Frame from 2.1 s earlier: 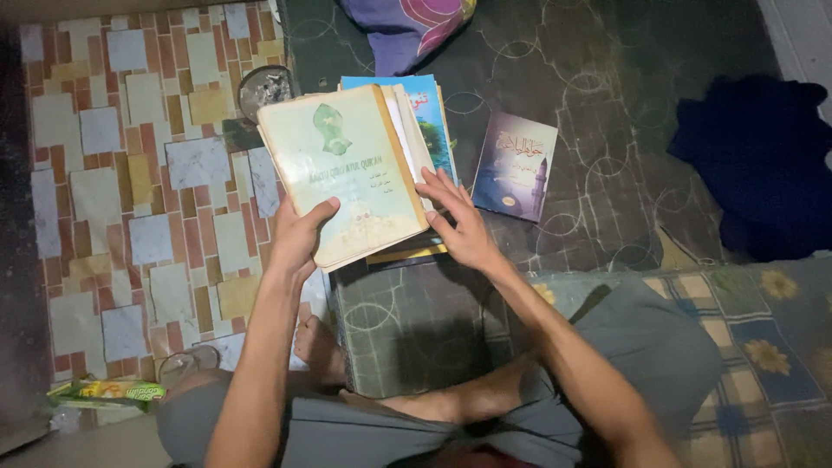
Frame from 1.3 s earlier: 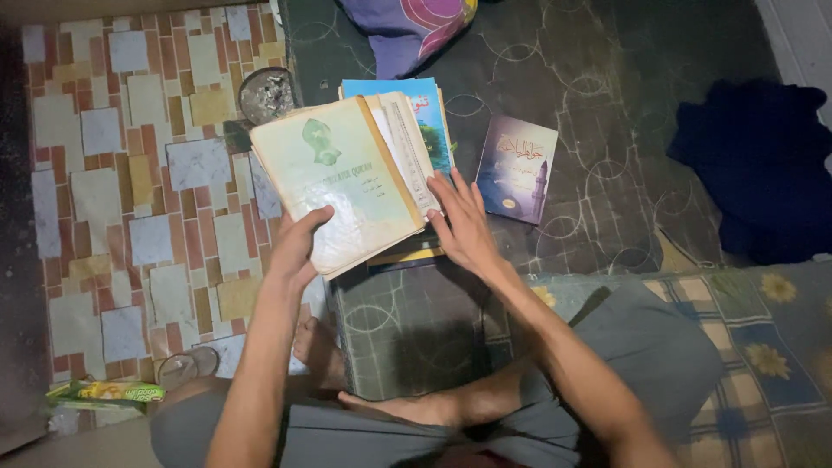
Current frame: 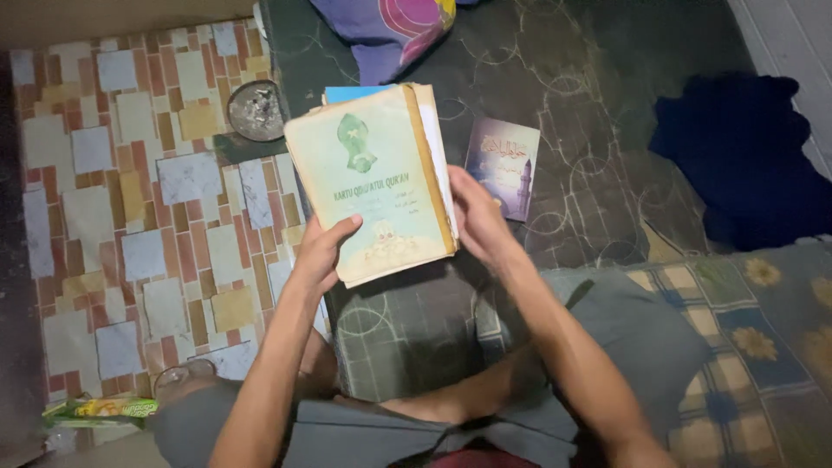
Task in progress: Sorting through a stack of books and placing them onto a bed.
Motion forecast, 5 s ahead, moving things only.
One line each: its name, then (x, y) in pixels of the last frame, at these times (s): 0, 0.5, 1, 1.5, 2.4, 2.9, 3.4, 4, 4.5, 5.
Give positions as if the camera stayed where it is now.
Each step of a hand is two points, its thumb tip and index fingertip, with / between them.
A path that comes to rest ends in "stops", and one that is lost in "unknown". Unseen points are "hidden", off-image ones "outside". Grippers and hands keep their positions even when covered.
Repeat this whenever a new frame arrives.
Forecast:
bundle of booklets with pale green cover: (372, 185) (488, 130) (484, 179) stops
bundle of books with blue landscape cover: (354, 94) (354, 94) (354, 94) (362, 153) (336, 176) (326, 191) (324, 195) (320, 212) (331, 201) (377, 177)
left hand: (359, 221)/(357, 196) (466, 151)/(451, 122) (465, 194)/(436, 163) (349, 185)/(323, 148) (320, 212)/(308, 197) (316, 231)/(318, 203) (319, 221)/(323, 214) (313, 232)/(312, 223) (312, 210)/(305, 192) (355, 196)/(341, 183)
right hand: (450, 180)/(434, 172) (501, 149)/(497, 142) (489, 200)/(499, 189) (418, 204)/(418, 179) (406, 236)/(410, 197) (396, 245)/(400, 197) (391, 251)/(397, 198) (390, 253)/(384, 210) (394, 241)/(401, 196) (414, 203)/(423, 172)

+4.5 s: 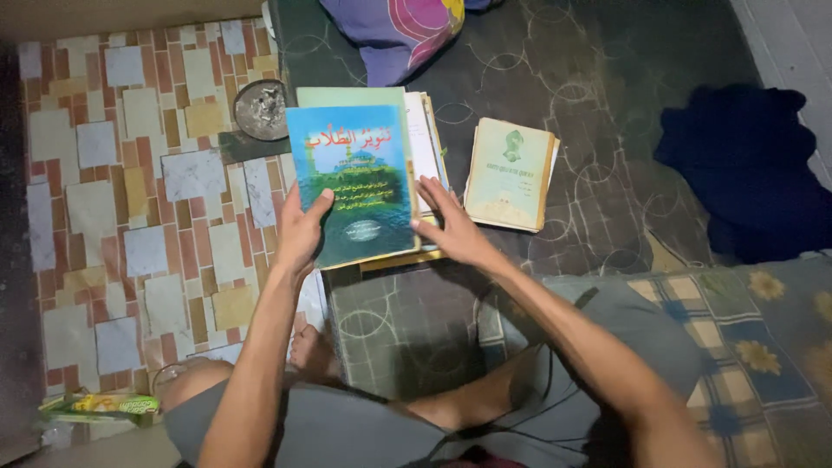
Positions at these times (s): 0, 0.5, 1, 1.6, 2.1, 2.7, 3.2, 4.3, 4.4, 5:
bundle of books with blue landscape cover: (354, 185) (400, 161) (514, 152) (507, 152) (511, 137) stops
bundle of books with white title page: (421, 143) (421, 143) (421, 143) (421, 143) (370, 136) (357, 145) (359, 139) (352, 146) (352, 151) (344, 144)
left hand: (330, 193)/(323, 174) (374, 179)/(360, 166) (370, 173)/(329, 139) (363, 177)/(335, 147) (359, 179)/(333, 143) (336, 177)/(331, 165) (345, 184)/(331, 166) (338, 175)/(327, 154) (338, 178)/(328, 153) (325, 169)/(314, 146)
right hand: (412, 226)/(420, 180) (434, 188)/(444, 156) (523, 174)/(537, 161) (497, 153)/(514, 130) (413, 208)/(418, 171) (418, 201)/(416, 168) (426, 181)/(431, 141) (424, 192)/(424, 157) (419, 200)/(415, 164) (422, 190)/(422, 154)

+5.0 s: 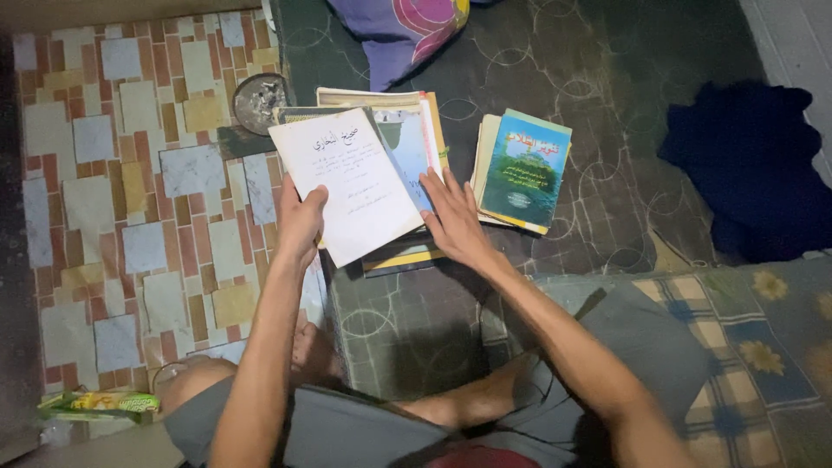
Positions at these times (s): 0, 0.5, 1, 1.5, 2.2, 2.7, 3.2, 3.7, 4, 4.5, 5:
bundle of books with white title page: (347, 186) (342, 196) (354, 208) (351, 201) (359, 211) (362, 214) (356, 211) (389, 181) (425, 168) (453, 156) (551, 157)
left hand: (323, 189)/(310, 164) (327, 194)/(311, 164) (334, 201)/(322, 174) (330, 198)/(315, 175) (337, 210)/(329, 177) (338, 209)/(325, 176) (335, 207)/(332, 180) (356, 190)/(336, 151) (385, 183)/(353, 136) (404, 183)/(378, 151) (392, 189)/(361, 139)
right hand: (425, 213)/(426, 175) (424, 215)/(432, 173) (416, 225)/(416, 184) (422, 212)/(432, 175) (423, 214)/(435, 175) (424, 215)/(436, 174) (417, 222)/(422, 183) (436, 193)/(448, 150) (441, 195)/(461, 178) (455, 184)/(469, 162) (548, 173)/(548, 165)

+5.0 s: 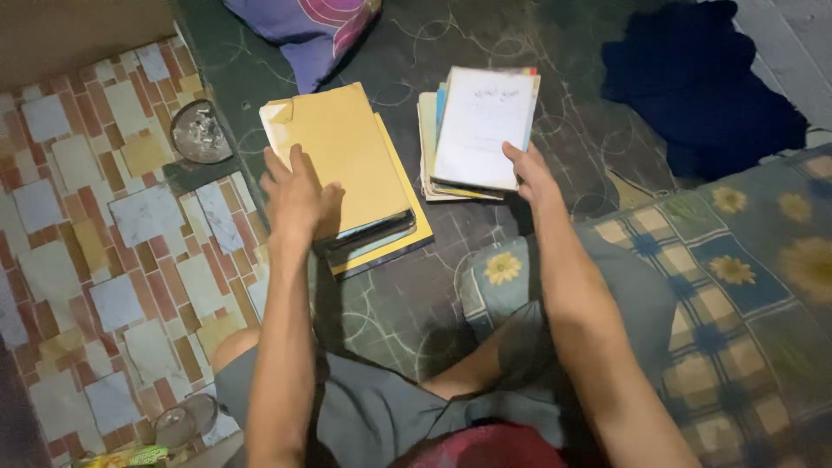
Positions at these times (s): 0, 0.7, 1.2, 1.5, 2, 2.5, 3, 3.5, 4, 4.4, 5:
bundle of books with white title page: (485, 130) (482, 140) (459, 177) (459, 177) (459, 177) hidden hidden hidden hidden hidden hidden
worn plain tan book: (338, 159) (338, 159) (331, 166) (330, 185) (426, 128) (468, 149) (458, 149) stops
Purple Cat striped notebook: hidden hidden (371, 147) (371, 147) (371, 147) (371, 147) (315, 174) (314, 183) (308, 183) (305, 177) (288, 167)
blue and white booklet: hidden hidden hidden hidden hidden hidden (315, 93) (312, 104) (306, 106) (308, 91) (285, 79)
Kaligrafi Arab book with light blue border: hidden hidden hidden hidden (361, 232) (361, 232) hidden hidden hidden hidden (383, 222)
left hand: (339, 188)/(296, 142) (347, 203)/(306, 156) (322, 205)/(285, 189) (312, 218)/(294, 202) (338, 207)/(307, 173) (332, 208)/(279, 169) (322, 214)/(276, 173) (310, 208)/(285, 188) (303, 208)/(281, 186) (300, 206)/(282, 189) (284, 197)/(270, 192)
right hand: (503, 144)/(503, 136) (501, 157)/(515, 145) (395, 205)/(404, 173) (395, 219)/(401, 187) (474, 159)/(473, 141) (492, 173)/(515, 152) (389, 198)/(395, 164) (385, 189)/(390, 164) (390, 179)/(380, 168) (394, 173)/(380, 163) (395, 170)/(384, 157)

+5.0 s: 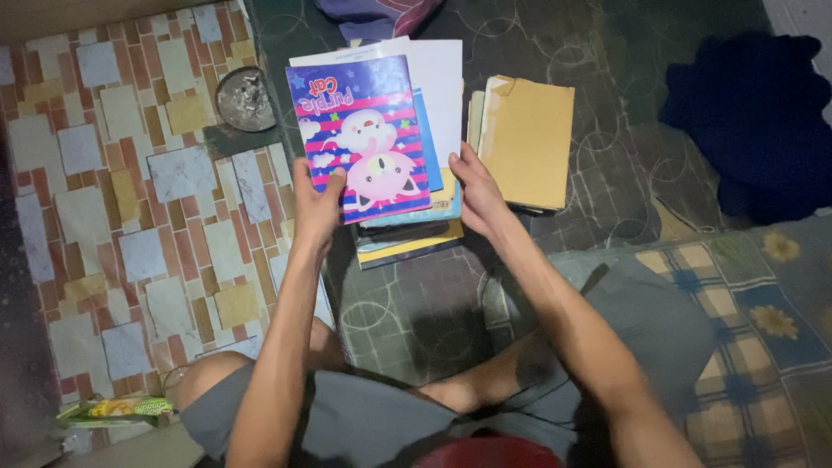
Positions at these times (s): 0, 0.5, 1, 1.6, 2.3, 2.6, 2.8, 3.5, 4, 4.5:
Purple Cat striped notebook: (359, 139) (384, 140) (504, 111) (507, 93) (477, 126) (464, 106) (464, 106) hidden hidden hidden
blue and white booklet: (358, 52) (387, 48) (530, 33) outside (604, 64) (579, 80) (568, 96) (512, 121) (479, 125) (479, 125)
Kaligrafi Arab book with light blue border: (435, 204) (411, 225) (493, 186) (530, 189) (562, 163) (558, 166) (562, 167) (612, 89) (517, 107) (504, 132)
left hand: (341, 170)/(327, 163) (364, 171)/(342, 149) (369, 171)/(340, 135) (466, 123)/(457, 103) (464, 121)/(444, 96) (510, 102)/(496, 93) (501, 111)/(487, 101) (458, 130)/(440, 102) (481, 135)/(464, 125) (454, 149)/(440, 114)
right hand: (451, 155)/(440, 141) (455, 156)/(441, 144) (527, 140)/(540, 120) (574, 94)/(554, 94) (614, 99)/(605, 94) (600, 97)/(587, 99) (586, 110)/(579, 103) (640, 95)/(635, 92) (543, 109)/(539, 100) (514, 140)/(531, 116)

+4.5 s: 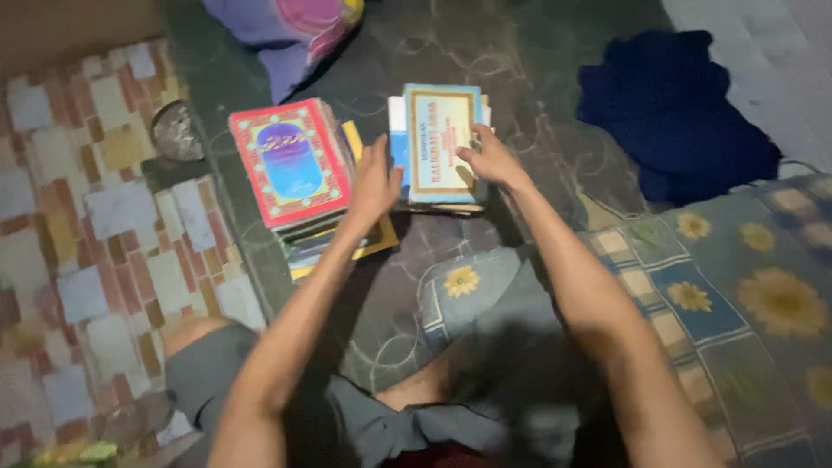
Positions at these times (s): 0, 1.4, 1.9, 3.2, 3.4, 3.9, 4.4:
Kaligrafi Arab book with light blue border: (445, 144) (365, 81) stops
red ornate book with blue center: (290, 162) (250, 187) (246, 199) (329, 92) stops
book with brown and yellow picture cover: hidden (333, 148) hidden (396, 131) (419, 131) (436, 138) (436, 138)
green and white booklet with red Arabic title: hidden hidden (236, 153) (236, 153) (236, 153) (234, 176) (307, 177)
left hand: (396, 167)/(376, 135) (275, 231)/(259, 194) (278, 229)/(261, 193) (344, 178)/(334, 148) (292, 188)/(257, 153) (298, 206)/(255, 166) (325, 191)/(324, 169)
right hand: (458, 151)/(474, 124) (348, 244)/(344, 206) (364, 211)/(366, 185) (424, 144)/(433, 107) (450, 142)/(464, 112) (356, 207)/(361, 169) (398, 178)/(402, 157)

